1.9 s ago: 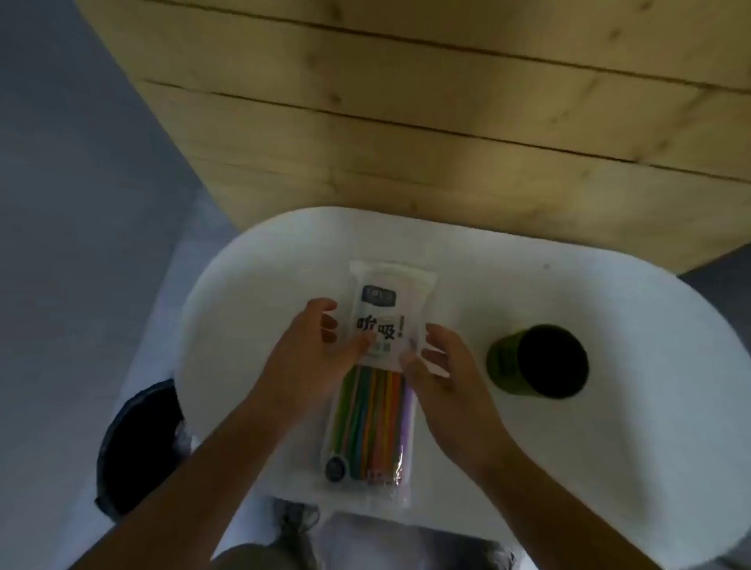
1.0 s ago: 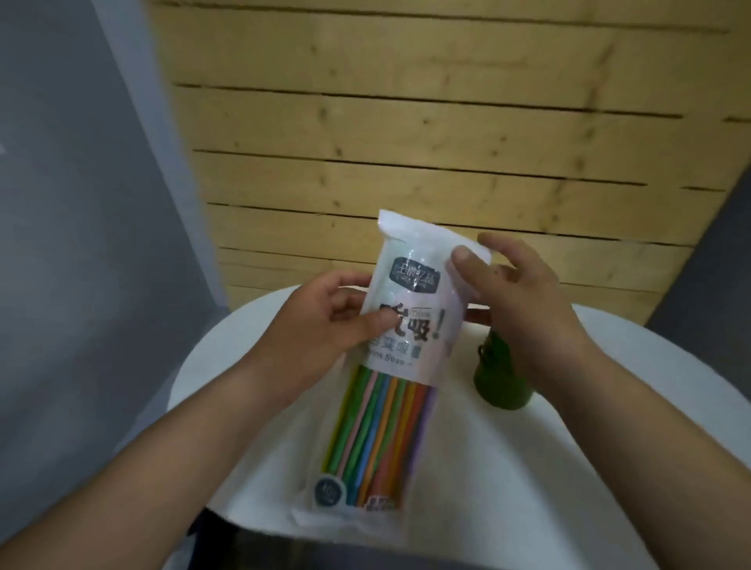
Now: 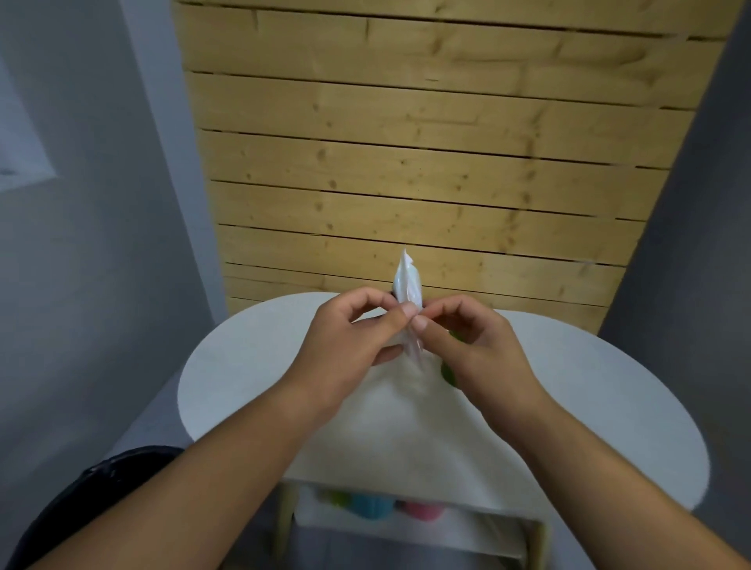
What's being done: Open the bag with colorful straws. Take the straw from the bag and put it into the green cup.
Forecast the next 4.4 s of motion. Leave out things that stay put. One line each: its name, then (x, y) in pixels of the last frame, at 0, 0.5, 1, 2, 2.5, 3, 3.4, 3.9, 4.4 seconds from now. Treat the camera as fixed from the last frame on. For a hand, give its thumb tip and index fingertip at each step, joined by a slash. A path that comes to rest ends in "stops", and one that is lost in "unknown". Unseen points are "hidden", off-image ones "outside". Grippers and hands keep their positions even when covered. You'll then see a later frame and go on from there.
plastic bag of colorful straws: (410, 308) (410, 317) (406, 318) (417, 308) (352, 299) (355, 288) (333, 302) (324, 311) (315, 314)
bunch of pink, blue and green straws: hidden hidden hidden hidden hidden hidden (485, 319) (477, 317) (467, 305)
left hand: (410, 307)/(403, 319) (406, 315)/(410, 317) (405, 315)/(408, 327) (390, 299)/(397, 318) (373, 280)/(385, 279) (413, 301)/(408, 278) (391, 303)/(390, 288) (381, 306)/(377, 293) (369, 302)/(367, 292)
right hand: (414, 320)/(419, 321) (414, 324)/(414, 327) (413, 319)/(410, 334) (469, 293)/(446, 277) (475, 305)/(441, 304) (459, 321)/(428, 308) (474, 303)/(464, 319) (468, 296)/(464, 310) (477, 287)/(476, 300)

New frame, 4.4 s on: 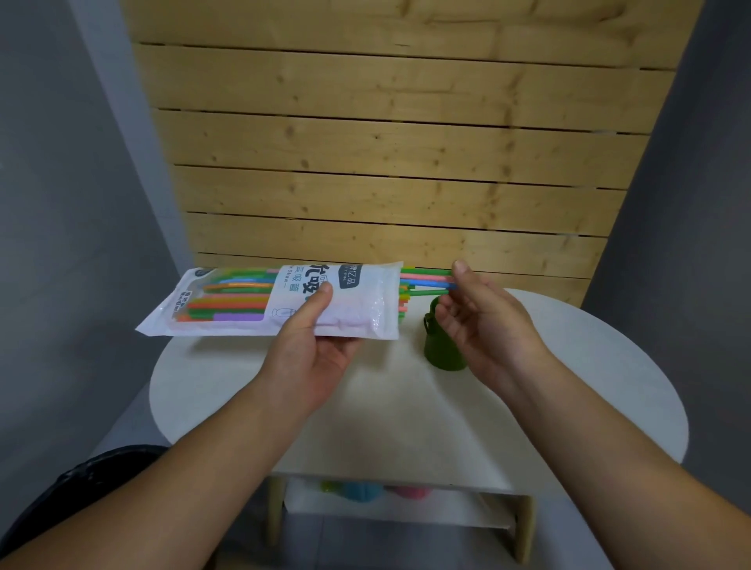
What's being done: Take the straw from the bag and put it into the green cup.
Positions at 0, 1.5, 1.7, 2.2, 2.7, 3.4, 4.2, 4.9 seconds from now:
plastic bag of colorful straws: (279, 301) (255, 308) (283, 310) (307, 305) (296, 302) (305, 297) (300, 300) (293, 301)
bunch of pink, blue and green straws: (425, 281) (560, 276) (604, 286) (542, 286) (545, 279) stops
left hand: (341, 285)/(339, 275) (317, 283)/(313, 278) (348, 293)/(339, 286) (367, 293)/(360, 284) (356, 292)/(351, 278) (365, 295)/(357, 274) (356, 292)/(349, 275) (350, 288)/(344, 276)
right hand: (453, 263)/(452, 277) (572, 254)/(560, 261) (600, 260)/(582, 276) (513, 265)/(514, 278) (483, 299)/(499, 317) (452, 292)/(451, 293) (476, 265)/(472, 265) (443, 273)/(443, 279)

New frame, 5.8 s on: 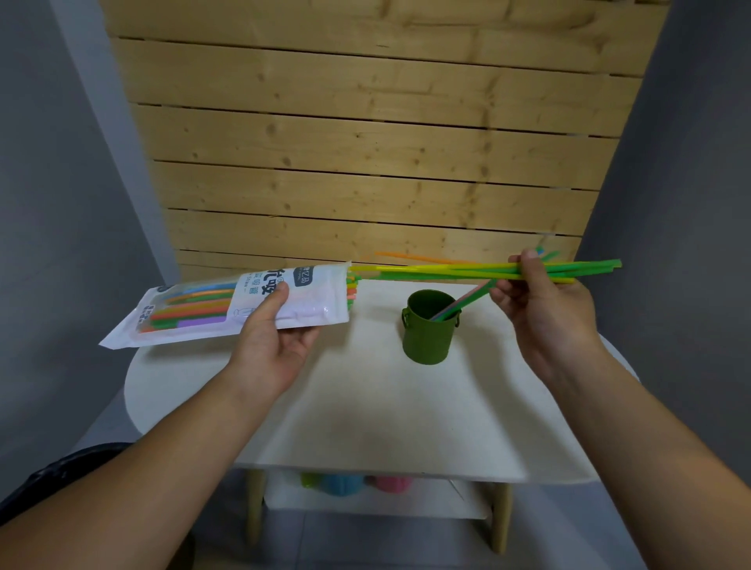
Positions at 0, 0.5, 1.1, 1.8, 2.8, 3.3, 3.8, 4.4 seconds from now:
plastic bag of colorful straws: (235, 306) (270, 306) (275, 309) (268, 305) (276, 299) (266, 299) (272, 304) (261, 304)
bunch of yellow, green and orange straws: (487, 270) (559, 279) (508, 281) (499, 272) stops
bunch of green straws with an orange one: hidden hidden hidden hidden (414, 297) (410, 280) (415, 283) (420, 277)
left hand: (297, 282)/(294, 277) (331, 293)/(326, 286) (336, 298)/(331, 290) (330, 295)/(325, 285) (336, 293)/(329, 278) (327, 287)/(322, 277) (329, 290)/(326, 282) (317, 283)/(310, 280)
right hand: (527, 251)/(509, 259) (572, 250)/(556, 273) (503, 255)/(500, 275) (478, 284)/(494, 296) (425, 288)/(423, 289) (425, 280)/(424, 297) (425, 270)/(415, 275) (438, 267)/(426, 266)

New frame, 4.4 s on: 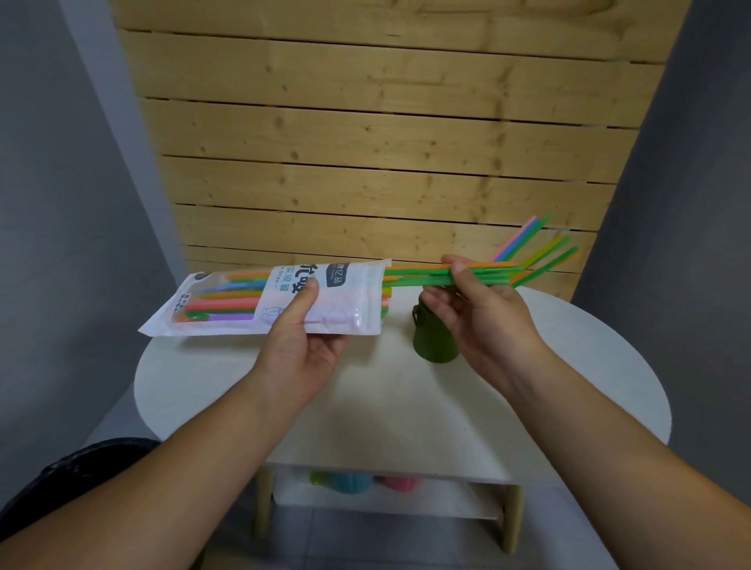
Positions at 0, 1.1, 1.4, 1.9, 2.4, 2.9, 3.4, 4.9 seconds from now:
plastic bag of colorful straws: (270, 301) (267, 304) (271, 303) (280, 297) (289, 294) (282, 294) (279, 295) (279, 300)
bunch of green straws with an orange one: (434, 274) (545, 274) (511, 274) (517, 266) stops
bunch of orange straws with a green one: hidden hidden hidden (427, 295) (428, 302) (432, 297) (432, 297) (559, 275)
left hand: (326, 279)/(320, 276) (327, 284)/(322, 281) (331, 287)/(322, 282) (340, 285)/(333, 274) (351, 291)/(346, 275) (345, 288)/(336, 276) stops
right hand: (452, 263)/(439, 262) (578, 244)/(561, 254) (514, 259)/(513, 263) (455, 274)/(445, 289) (426, 293)/(420, 294) (443, 292)/(437, 294) (450, 290)/(446, 290) (585, 247)/(571, 260)

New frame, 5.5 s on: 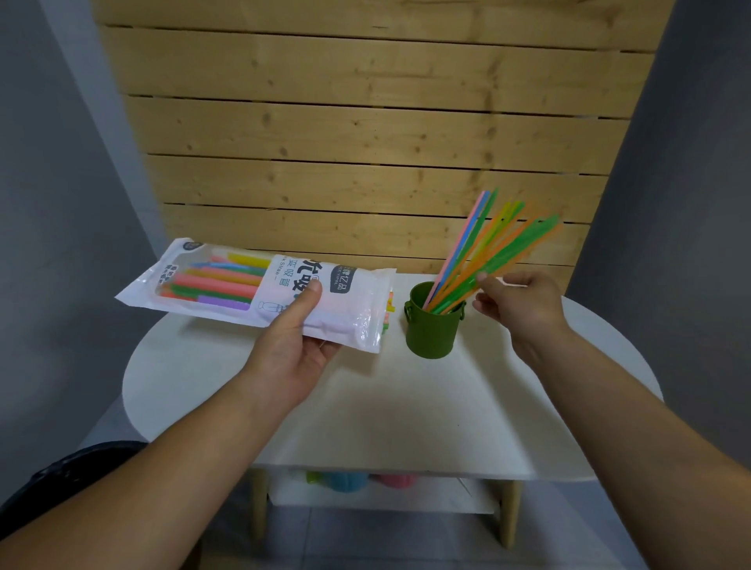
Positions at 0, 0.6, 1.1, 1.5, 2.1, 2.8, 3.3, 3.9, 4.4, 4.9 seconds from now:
plastic bag of colorful straws: (263, 293) (276, 263) (268, 300) (260, 303) (268, 301) (239, 306) (267, 304) (271, 303) (269, 300) (255, 299)
bunch of yellow, orange and blue straws: hidden (427, 332) (410, 300) (416, 285) (426, 283) (527, 264) (510, 269) (503, 273) (505, 294) (505, 294)
bunch of pink, yellow and green straws: hidden hidden hidden hidden hidden (375, 290) (404, 311) (410, 314) (406, 309) (401, 301)
left hand: (325, 284)/(321, 272) (355, 294)/(349, 274) (333, 289)/(332, 279) (321, 285)/(320, 278) (326, 283)/(324, 277) (303, 285)/(300, 281) (329, 293)/(326, 285) (334, 293)/(333, 285) (335, 290)/(334, 282) (320, 284)/(317, 278)
right hand: (479, 275)/(496, 282) (436, 295)/(412, 302) (427, 289)/(420, 298) (456, 276)/(451, 277) (432, 265)/(413, 272) (574, 240)/(552, 250) (519, 236)/(506, 251) (481, 275)/(493, 272) (410, 288)/(410, 300) (417, 291)/(420, 295)

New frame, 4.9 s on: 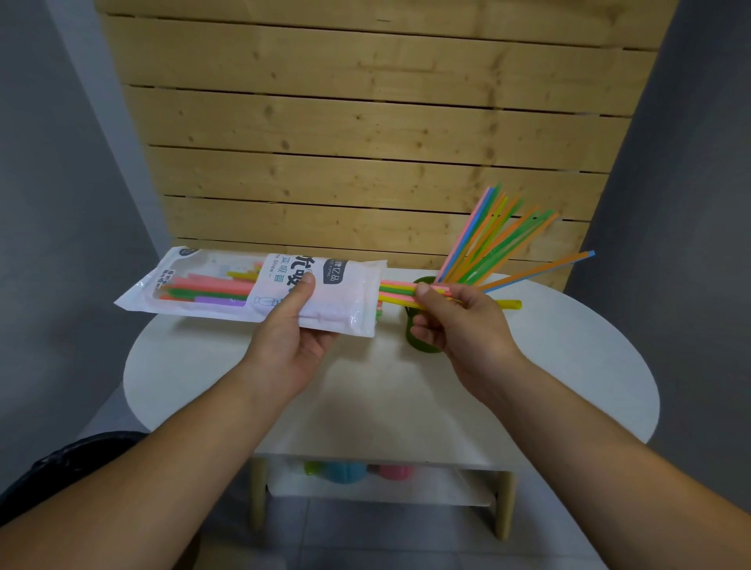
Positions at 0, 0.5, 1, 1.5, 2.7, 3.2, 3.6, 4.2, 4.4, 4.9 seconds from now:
plastic bag of colorful straws: (257, 290) (260, 293) (252, 295) (242, 300) (242, 299) (225, 302) (242, 300) (259, 296) (256, 297) (251, 296)
bunch of pink, yellow and green straws: (402, 294) (404, 289) (409, 278) (427, 291) (430, 295) (481, 302) (537, 308) (521, 267) (508, 267) (490, 258)
left hand: (321, 276)/(319, 270) (319, 276)/(317, 270) (309, 276)/(310, 272) (304, 281)/(303, 276) (303, 278)/(302, 275) (292, 279)/(287, 276) (307, 280)/(301, 276) (321, 282)/(316, 273) (319, 282)/(312, 274) (314, 282)/(311, 275)
right hand: (418, 284)/(421, 288) (401, 279)/(403, 287) (415, 260)/(408, 272) (443, 272)/(435, 279) (433, 276)/(434, 278) (516, 285)/(512, 290) (567, 285)/(566, 297) (526, 243)/(531, 244) (510, 242)/(518, 246) (495, 228)/(489, 246)

